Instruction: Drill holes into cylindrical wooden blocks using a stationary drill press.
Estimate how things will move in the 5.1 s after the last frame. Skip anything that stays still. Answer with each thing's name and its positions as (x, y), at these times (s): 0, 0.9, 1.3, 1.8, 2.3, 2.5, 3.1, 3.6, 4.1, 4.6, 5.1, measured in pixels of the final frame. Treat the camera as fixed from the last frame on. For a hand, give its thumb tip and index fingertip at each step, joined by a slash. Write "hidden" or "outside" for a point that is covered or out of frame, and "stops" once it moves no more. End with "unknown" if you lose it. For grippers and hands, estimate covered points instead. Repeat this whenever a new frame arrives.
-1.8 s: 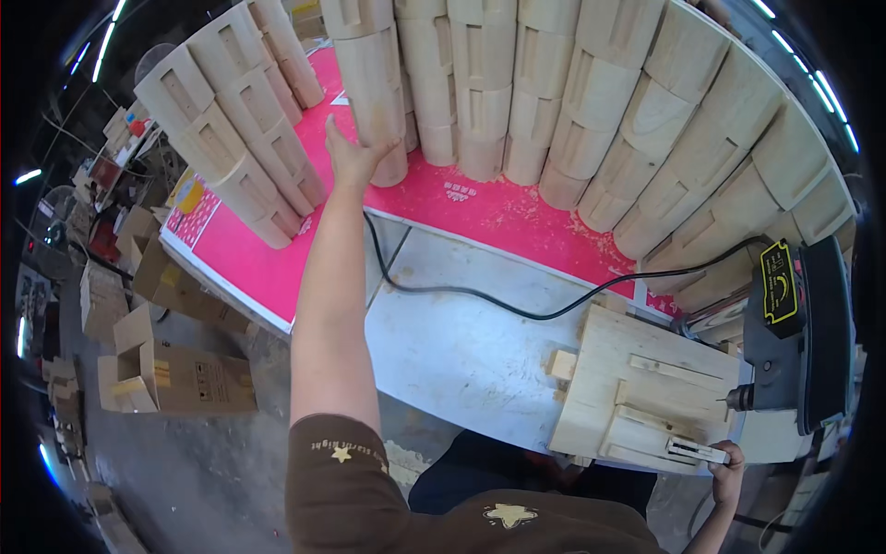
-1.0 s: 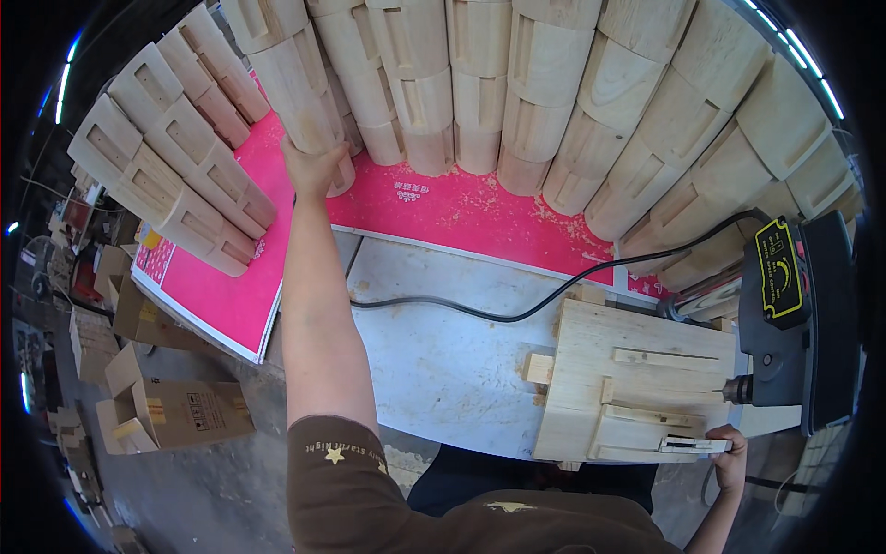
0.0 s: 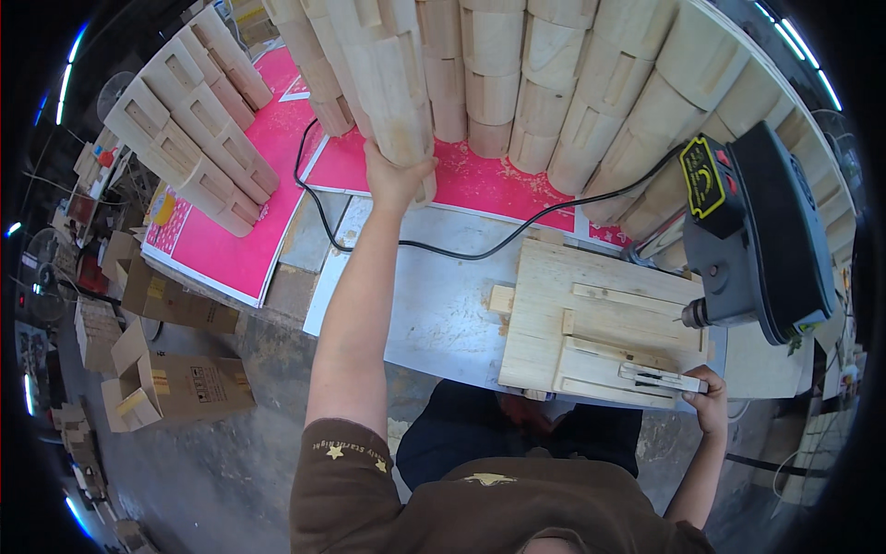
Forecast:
grooved cylindrical wooden block: (368, 17) (430, 27) (434, 21) (459, 17) outside (665, 193) (586, 391) (625, 372) (620, 310) stops
grooved cylindrical wooden block: (388, 75) (453, 114) (457, 117) (488, 121) stops
stack of cylindrical wooden blocks: (407, 147) (471, 190) (474, 194) (484, 227) stops
wooden drilling jig with guide bar: (629, 373) (625, 375) (622, 374) (623, 373) (620, 367) (627, 367) (635, 377) (635, 367) (640, 317) stops
drill press lever with red knob: hidden hidden hidden (811, 247) (811, 247) (811, 247) (811, 247) (811, 247) (811, 247) (811, 247) (791, 341)
left hand: (433, 159)/(382, 135) (496, 205)/(447, 173) (496, 211)/(447, 178) (510, 122)/(372, 81) (545, 52)/outside (628, 274)/(629, 129) (554, 419)/(586, 355) (605, 403)/(588, 345) (594, 341)/(590, 301) (585, 338)/(585, 301) (586, 337)/(588, 300)
right hand: (681, 395)/(688, 382) (679, 390)/(687, 377) (677, 388)/(685, 376) (674, 384)/(682, 371) (669, 374)/(676, 361) (672, 374)/(679, 359) (684, 371)/(688, 356) (672, 376)/(682, 357) (678, 323)/(691, 302) (812, 248)/(810, 226) (789, 313)/(781, 324)

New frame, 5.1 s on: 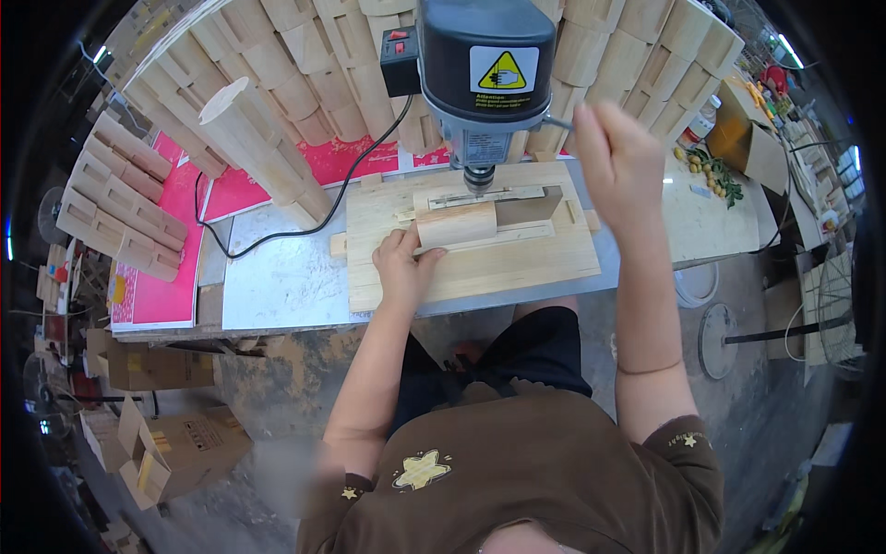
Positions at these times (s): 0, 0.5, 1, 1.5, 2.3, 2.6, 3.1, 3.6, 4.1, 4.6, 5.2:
grooved cylindrical wooden block: (455, 217) (459, 221) (486, 214) (480, 216) (468, 217) (463, 218) (424, 270) (397, 286) (455, 273) (487, 218) (469, 212)
wooden drilling jig with guide bar: (490, 213) (494, 215) (519, 211) (513, 212) (501, 205) (500, 204) (499, 255) (483, 273) (491, 266) (516, 218) (501, 212)
drill press lever with red knob: (598, 136) (558, 210) (562, 27) (579, 177) (576, 34) (569, 36) stops
left hand: (441, 255)/(425, 221) (442, 257)/(425, 225) (470, 250)/(452, 216) (460, 250)/(446, 221) (453, 249)/(443, 226) (460, 240)/(444, 228) (412, 305)/(390, 288) (370, 268)/(370, 293) (421, 255)/(427, 278) (469, 270)/(445, 225) (449, 258)/(432, 219)
right hand: (579, 112)/(589, 133) (544, 198)/(541, 183) (545, 4)/(561, 29) (568, 169)/(563, 173) (537, 21)/(542, 33) (542, 71)/(523, 88) (548, 238)/(542, 219) (532, 255)/(526, 235) (532, 255)/(528, 233) (553, 214)/(553, 190) (587, 116)/(592, 90)

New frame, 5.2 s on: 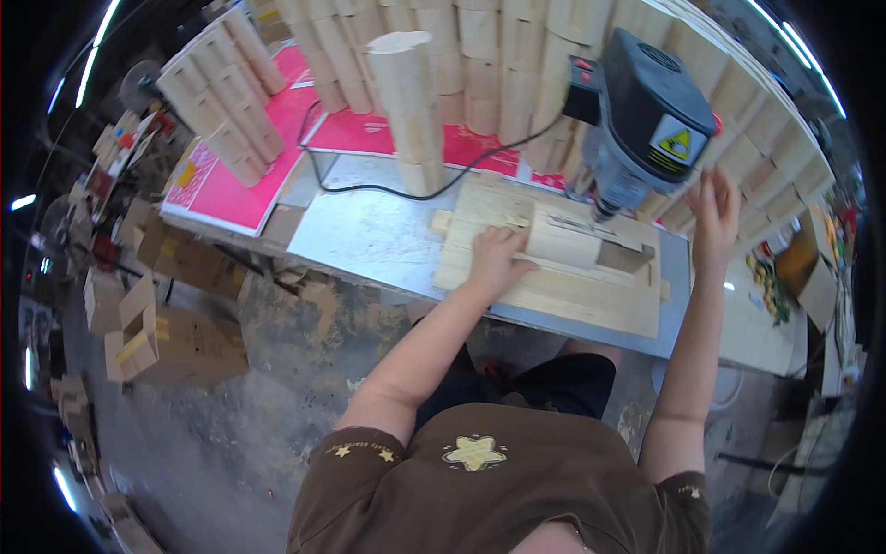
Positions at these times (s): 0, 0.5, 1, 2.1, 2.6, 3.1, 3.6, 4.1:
grooved cylindrical wooden block: (565, 237) (556, 235) (555, 236) (591, 242) (592, 241) (582, 240) (477, 259) (499, 273)
wooden drilling jig with guide bar: (592, 248) (584, 245) (584, 246) (618, 249) (619, 249) (609, 250) (585, 284) (566, 290)
drill press lever with red knob: (716, 125) (716, 184) (653, 256) (679, 255) (692, 241) (707, 116) stops
left hand: (531, 270)/(531, 230) (526, 266)/(527, 228) (526, 265)/(527, 229) (558, 273)/(558, 237) (558, 271)/(557, 237) (561, 267)/(555, 239) (458, 275)/(447, 260) (483, 247)/(472, 272)
right hand: (695, 192)/(704, 172) (706, 159)/(708, 159) (639, 239)/(643, 232) (672, 244)/(665, 235) (690, 229)/(684, 220) (675, 170)/(675, 153) (628, 287)/(631, 269) (609, 291)/(610, 273)

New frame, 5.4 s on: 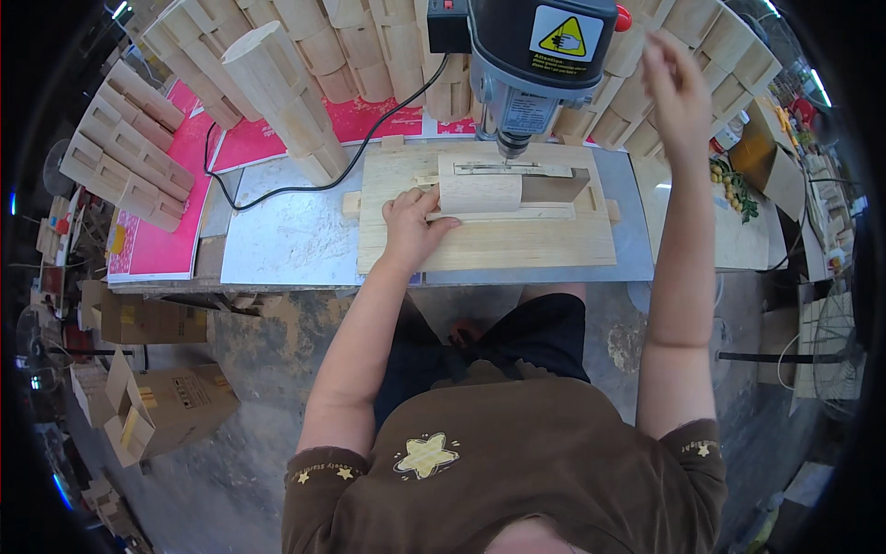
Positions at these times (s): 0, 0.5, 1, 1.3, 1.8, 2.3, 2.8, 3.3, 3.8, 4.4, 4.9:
grooved cylindrical wooden block: (480, 186) (482, 185) (483, 185) (489, 185) (509, 183) (512, 185) (511, 185) (512, 191) (274, 220) (197, 187) (189, 180)
wooden drilling jig with guide bar: (514, 188) (515, 189) (517, 188) (523, 189) (541, 187) (542, 189) (542, 189) (541, 192) (534, 226) (545, 235) (548, 236)
drill press lever with red knob: (622, 18) (644, 131) (591, 178) (651, 83) (649, 113) (589, 185) (613, 11) (623, 19) stops
left hand: (456, 224)/(447, 199) (455, 224)/(447, 198) (457, 225)/(449, 190) (464, 223)/(456, 191) (481, 220)/(474, 190) (483, 220)/(476, 197) (487, 220)/(476, 191) (496, 228)/(479, 200) (279, 244)/(253, 226) (203, 181)/(188, 182) (192, 181)/(172, 187)
right hand: (636, 58)/(639, 39) (624, 103)/(621, 98) (578, 169)/(575, 152) (630, 54)/(631, 73) (629, 81)/(631, 101) (575, 178)/(574, 166) outside/(609, 14) (581, 197)/(576, 171) (594, 233)/(595, 217) (607, 249)/(611, 236) (606, 251)/(610, 237)

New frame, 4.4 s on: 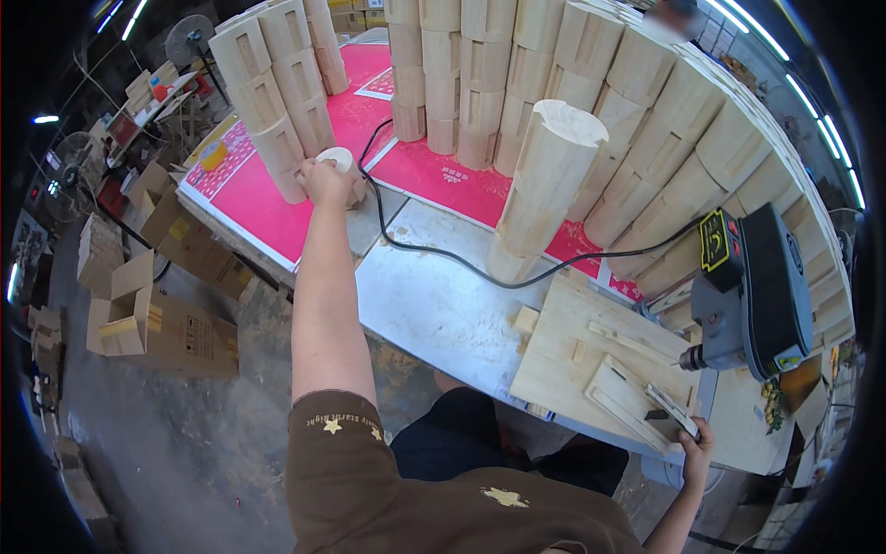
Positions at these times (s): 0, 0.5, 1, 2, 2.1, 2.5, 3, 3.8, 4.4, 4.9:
grooved cylindrical wooden block: (559, 150) (559, 150) (563, 142) (606, 396) (601, 394) (594, 404) (623, 410) (649, 368) (631, 354) (634, 354)
wooden drilling jig with guide bar: (640, 404) (642, 406) (641, 400) (643, 403) (642, 406) (640, 410) (638, 411) (659, 374) (646, 364) (649, 366)
drill press lever with red knob: (798, 305) (798, 305) (798, 305) (798, 305) (798, 305) (798, 305) (798, 305) (798, 305) (798, 305) (794, 339)
left hand: (351, 176)/(333, 164) (340, 167)/(314, 157) (580, 177)/(508, 113) (616, 391)/(617, 345) (613, 392)/(613, 348) (602, 402)/(612, 368) (610, 320)/(607, 307) (607, 398)/(614, 355) (589, 375)/(600, 340) (593, 373)/(603, 346)
right hand: (680, 435)/(686, 425) (679, 437)/(686, 427) (677, 427)/(684, 415) (678, 414)/(681, 398) (680, 415)/(682, 399) (678, 414)/(680, 399) (667, 417)/(674, 401) (678, 388)/(697, 372) (720, 361)/(743, 338) (793, 320)/(789, 316)

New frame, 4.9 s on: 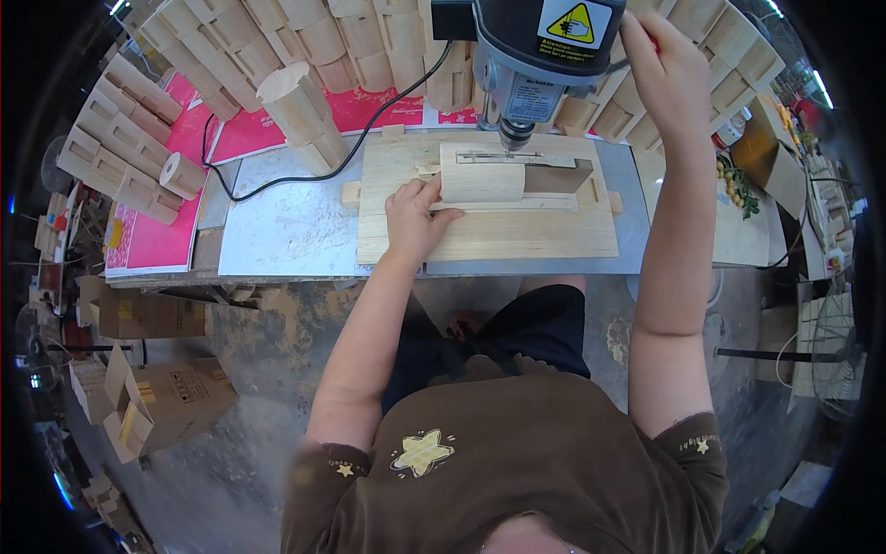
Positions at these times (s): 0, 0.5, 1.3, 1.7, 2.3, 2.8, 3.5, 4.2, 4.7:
grooved cylindrical wooden block: (482, 173) (478, 174) (506, 172) (505, 173) (506, 173) (508, 171) (353, 256) (429, 253) (483, 244)
wooden drilling jig with guide bar: (516, 179) (511, 178) (539, 178) (537, 179) (539, 179) (541, 177) (502, 255) (518, 263) (521, 254)
drill press lever with red knob: (648, 47) (591, 165) (627, 20) (618, 157) (645, 125) (623, 10) stops
left hand: (456, 213)/(447, 182) (454, 217)/(444, 177) (480, 214)/(470, 175) (479, 213)/(470, 180) (481, 215)/(469, 176) (484, 206)/(475, 180) (330, 245)/(326, 260) (395, 229)/(390, 252) (444, 215)/(439, 244)
right hand: (628, 27)/(629, 31) (579, 160)/(574, 142) outside/(611, 10) (600, 141)/(593, 149) (628, 101)/(619, 102) (591, 98)/(583, 89) (558, 248)/(557, 232) (578, 259)/(579, 242) (571, 250)/(572, 234)

